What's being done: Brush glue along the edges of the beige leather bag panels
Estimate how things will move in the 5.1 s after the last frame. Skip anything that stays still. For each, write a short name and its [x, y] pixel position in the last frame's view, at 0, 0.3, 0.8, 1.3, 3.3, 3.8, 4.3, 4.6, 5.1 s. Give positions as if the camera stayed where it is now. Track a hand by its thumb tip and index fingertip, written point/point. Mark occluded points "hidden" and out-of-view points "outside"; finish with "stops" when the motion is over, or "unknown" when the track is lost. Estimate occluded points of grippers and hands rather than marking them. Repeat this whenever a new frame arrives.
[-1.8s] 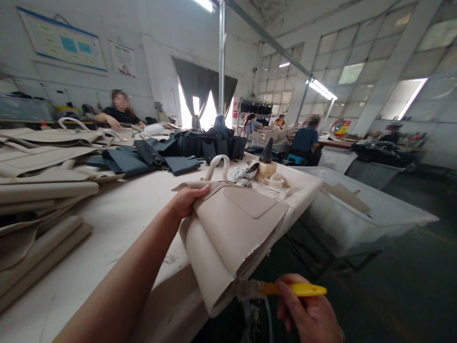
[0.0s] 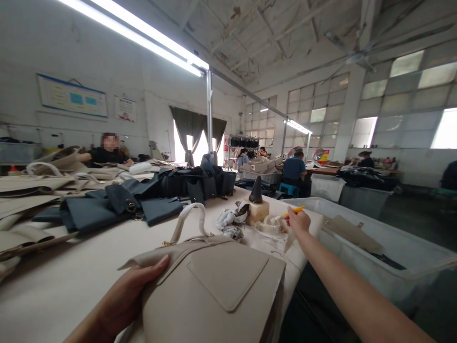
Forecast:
beige leather bag: [211, 291] [214, 302] outside [210, 334] [226, 261] [196, 267] [219, 293] [230, 273] [215, 327]
yellow-handled glue brush: [289, 213] [298, 222] outside outside hidden outside outside outside outside
left hand: [173, 262]/[181, 267] [178, 265]/[184, 271] [173, 267]/[180, 266] [171, 271]/[181, 265] [186, 230]/[192, 214] [142, 280]/[129, 272] [167, 268]/[161, 258] [185, 246]/[174, 232] [172, 287]/[165, 271]
right hand: [287, 207]/[287, 216] [296, 214]/[297, 223] outside outside unknown

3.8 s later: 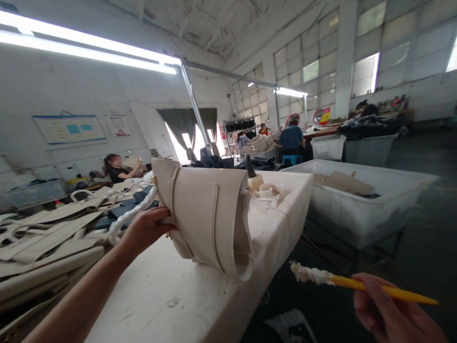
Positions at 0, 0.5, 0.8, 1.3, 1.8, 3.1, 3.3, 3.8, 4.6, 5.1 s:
beige leather bag: [206, 217] [222, 227] [226, 217] [225, 246] [225, 261] [228, 265] [226, 264] [225, 268] [227, 269] [231, 258]
yellow-handled glue brush: [361, 285] [358, 289] [352, 284] [309, 258] [288, 279] [277, 293] [282, 281] [279, 280] [296, 270] [297, 342]
left hand: [178, 225]/[170, 223] [189, 219]/[184, 216] [196, 207]/[188, 202] [196, 232]/[190, 225] [197, 247]/[189, 241] [194, 250]/[191, 247] [194, 251]/[192, 249] [193, 251]/[194, 249] [192, 250]/[193, 250] [200, 252]/[193, 247]
right hand: [362, 278]/[352, 281] [359, 281]/[353, 288] [353, 277]/[346, 279] [308, 251]/[306, 256] [286, 270]/[287, 278] [280, 278]/[277, 290] [286, 265]/[285, 285] [285, 263]/[281, 284] [295, 262]/[293, 272] outside/[284, 332]

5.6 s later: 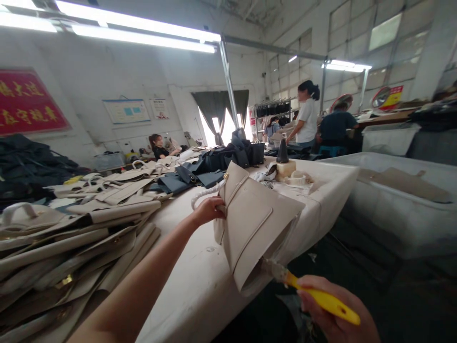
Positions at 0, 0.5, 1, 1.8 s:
yellow-handled glue brush: [307, 289] [283, 305] [273, 314] [309, 258]
right hand: [306, 297]/[303, 284] [277, 312]/[271, 305] [274, 328]/[269, 322] [316, 245]/[314, 253]

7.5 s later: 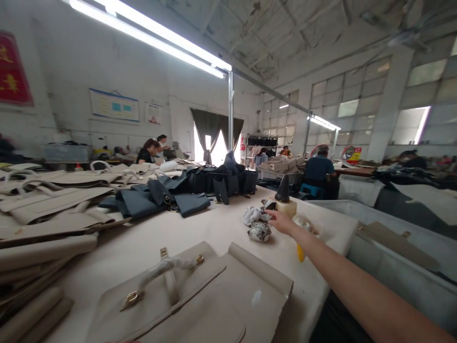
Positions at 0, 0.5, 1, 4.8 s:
crumpled stained rag: [259, 232] [257, 233] [253, 230] [299, 329]
right hand: [269, 221]/[265, 211] [260, 231]/[260, 221] [255, 235]/[253, 216] [219, 249]/[203, 244]

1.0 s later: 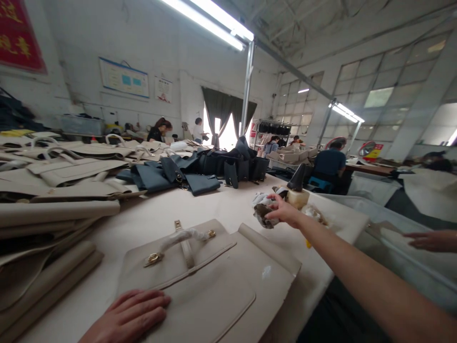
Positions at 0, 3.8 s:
crumpled stained rag: [266, 213] [321, 303]
right hand: [267, 218]/[265, 201] [245, 223]/[227, 218]

